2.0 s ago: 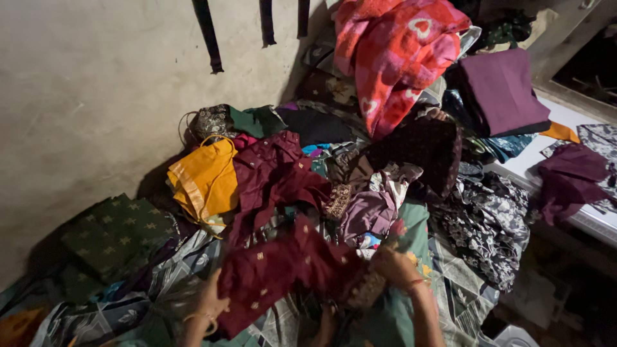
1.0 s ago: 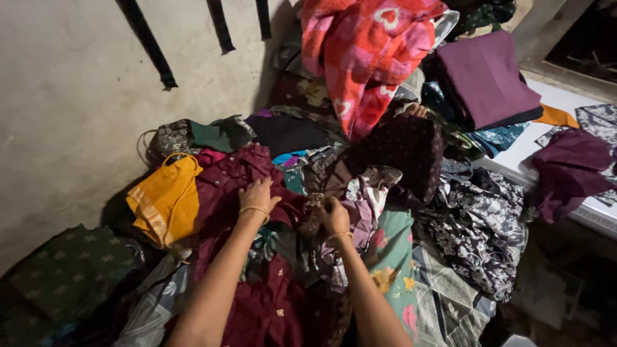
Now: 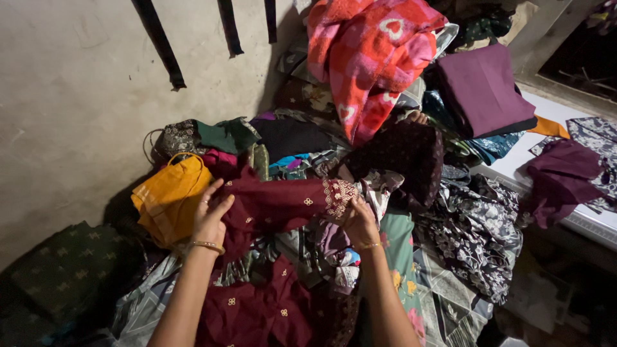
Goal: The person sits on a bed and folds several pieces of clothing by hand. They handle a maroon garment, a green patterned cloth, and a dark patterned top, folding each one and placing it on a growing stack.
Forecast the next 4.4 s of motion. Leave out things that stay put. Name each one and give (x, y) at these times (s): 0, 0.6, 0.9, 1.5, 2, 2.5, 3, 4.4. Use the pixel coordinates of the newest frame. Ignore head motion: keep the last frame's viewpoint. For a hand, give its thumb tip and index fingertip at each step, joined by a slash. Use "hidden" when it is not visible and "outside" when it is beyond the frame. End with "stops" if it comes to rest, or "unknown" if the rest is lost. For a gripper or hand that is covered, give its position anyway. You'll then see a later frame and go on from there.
maroon embroidered blouse: (270, 229) (271, 239) (274, 233) (275, 243) (245, 245) (260, 266) (223, 286) (168, 257)
left hand: (231, 200)/(221, 183) (237, 210)/(244, 193) (226, 202)/(228, 186) (225, 215)/(217, 211) (278, 269)/(273, 261) (285, 302)/(283, 291) (295, 341)/(294, 301) (122, 282)/(128, 280)
right hand: (354, 199)/(348, 194) (363, 197)/(352, 190) (367, 199)/(361, 193) (354, 195)/(351, 194) (316, 137)/(307, 130) (324, 206)/(329, 201) (219, 230)/(231, 219) (235, 92)/(229, 84)

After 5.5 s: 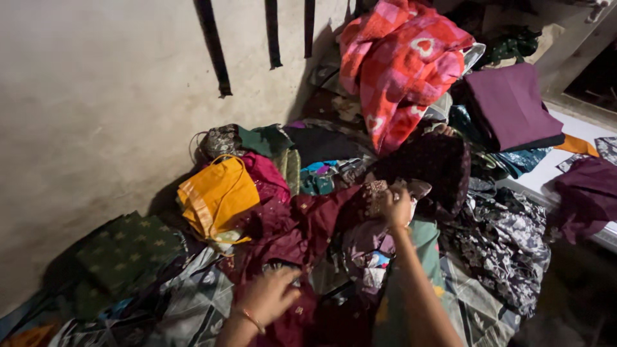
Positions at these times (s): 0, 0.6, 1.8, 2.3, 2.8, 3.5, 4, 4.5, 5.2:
maroon embroidered blouse: (294, 246) (290, 247) (294, 256) (292, 254) (294, 262) (291, 254) (288, 254) (286, 261) (294, 251)
left hand: (297, 294)/(297, 273) (267, 200)/(260, 192) (260, 229)/(242, 220) (266, 229)/(249, 225) (261, 257)/(243, 243) (251, 213)/(242, 220) (255, 226)/(242, 221) (254, 232)/(241, 226) (270, 236)/(272, 231)
right hand: (389, 190)/(394, 186) (375, 193)/(379, 189) (388, 195)/(392, 192) (381, 201)/(392, 190) (402, 201)/(403, 191) (346, 210)/(362, 189) (349, 203)/(351, 197) (316, 237)/(317, 251) (318, 234)/(306, 232)

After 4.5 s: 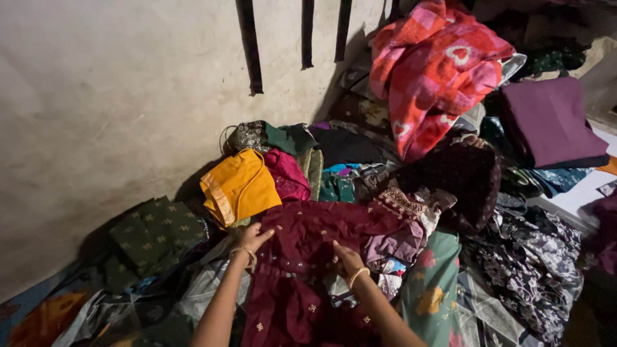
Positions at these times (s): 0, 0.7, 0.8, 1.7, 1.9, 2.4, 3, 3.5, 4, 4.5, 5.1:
maroon embroidered blouse: (304, 260) (313, 252) (313, 251) (310, 247) (311, 246) (312, 231) (318, 242) (319, 240) (306, 254) (306, 287) (303, 293)
left hand: (275, 228)/(263, 220) (291, 234)/(293, 229) (291, 229)/(293, 226) (280, 223)/(280, 221) (280, 223)/(279, 221) (281, 213)/(276, 211) (275, 233)/(268, 223) (273, 233)/(265, 219) (295, 242)/(286, 222) (256, 265)/(252, 262) (259, 290)/(255, 282)
right hand: (336, 241)/(336, 255) (338, 238)/(327, 235) (340, 240)/(326, 235) (354, 235)/(362, 253) (356, 234)/(355, 250) (354, 213)/(350, 217) (349, 250)/(366, 246) (370, 239)/(376, 244) (330, 246)/(340, 223) (341, 286)/(345, 282) (331, 305)/(334, 298)

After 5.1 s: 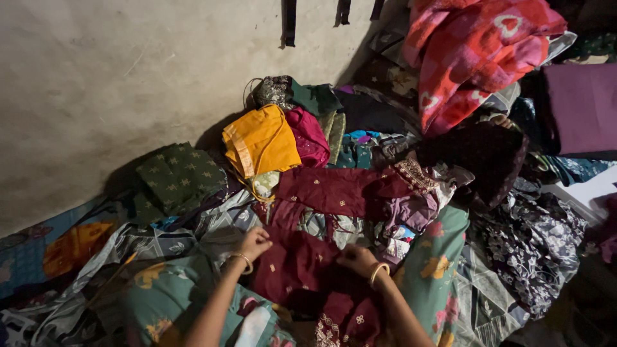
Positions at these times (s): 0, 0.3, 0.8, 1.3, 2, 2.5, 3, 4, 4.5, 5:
maroon embroidered blouse: (313, 249) (316, 245) (313, 244) (314, 248) (315, 252) (315, 252) (312, 253) (351, 202) (348, 193) (344, 196)
left hand: (273, 242)/(268, 235) (263, 232)/(259, 227) (269, 243)/(275, 234) (264, 255)/(268, 240) (273, 242)/(262, 241) (279, 252)/(272, 257) (267, 263)/(248, 239) (279, 202)/(276, 197) (293, 177)/(280, 178) (296, 185)/(287, 181)
right hand: (339, 261)/(342, 256) (345, 247)/(349, 243) (346, 247)/(340, 246) (347, 250)/(337, 250) (338, 259)/(347, 263) (342, 262)/(351, 254) (357, 289)/(360, 267) (437, 183)/(431, 177) (424, 169)/(419, 170) (398, 169)/(401, 167)

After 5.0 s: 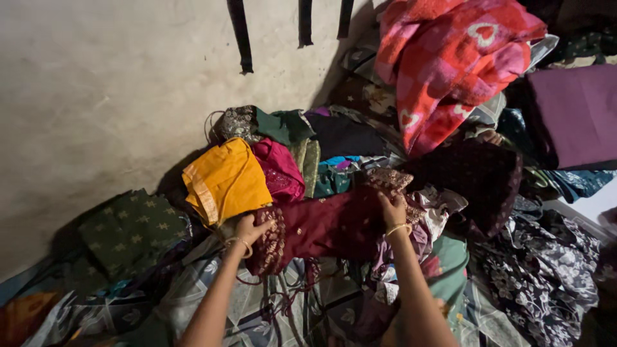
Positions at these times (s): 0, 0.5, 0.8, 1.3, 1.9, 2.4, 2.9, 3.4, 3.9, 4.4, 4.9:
maroon embroidered blouse: (326, 227) (287, 262) (288, 266) (296, 267) (303, 260) (305, 267) (298, 263) (292, 262) (292, 264) (289, 268) (294, 270)
left hand: (273, 220)/(264, 215) (228, 246)/(230, 243) (228, 262)/(225, 259) (277, 243)/(268, 223) (314, 228)/(318, 211) (332, 233)/(340, 200) (328, 195)/(311, 175) (338, 283)/(346, 270) (347, 299)/(347, 293) (347, 305)/(348, 297) (335, 328)/(337, 316)
right hand: (381, 193)/(385, 190) (359, 230)/(354, 225) (356, 217)/(358, 225) (353, 222)/(350, 215) (374, 227)/(386, 217) (353, 233)/(355, 223) (347, 224)/(346, 223) (357, 226)/(349, 226) (356, 224)/(349, 222) (361, 216)/(355, 220) (364, 206)/(365, 206)

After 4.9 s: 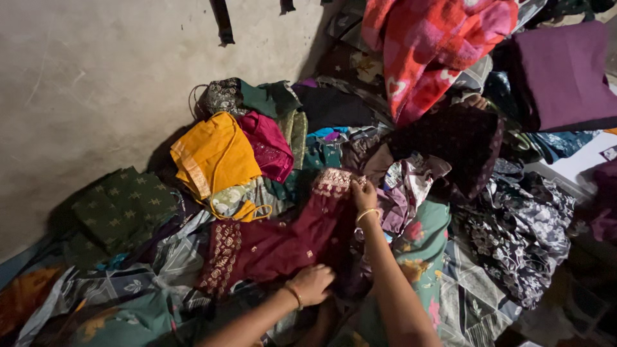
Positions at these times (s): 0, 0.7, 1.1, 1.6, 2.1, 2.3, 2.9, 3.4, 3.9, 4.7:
left hand: (326, 295)/(328, 284) (309, 259)/(294, 220) (275, 237)/(271, 216) (248, 246)/(247, 225) (219, 230)/(210, 228) (224, 228)/(216, 226) (218, 222)/(217, 221) (244, 239)/(232, 217) (246, 235)/(228, 213) (322, 248)/(316, 220)
right hand: (352, 178)/(353, 178) (358, 182)/(360, 180) (305, 225)/(317, 200) (309, 241)/(319, 218) (260, 271)/(253, 260) (230, 289)/(214, 275) (235, 269)/(229, 258) (267, 247)/(273, 221) (348, 210)/(353, 205) (356, 190)/(361, 197)

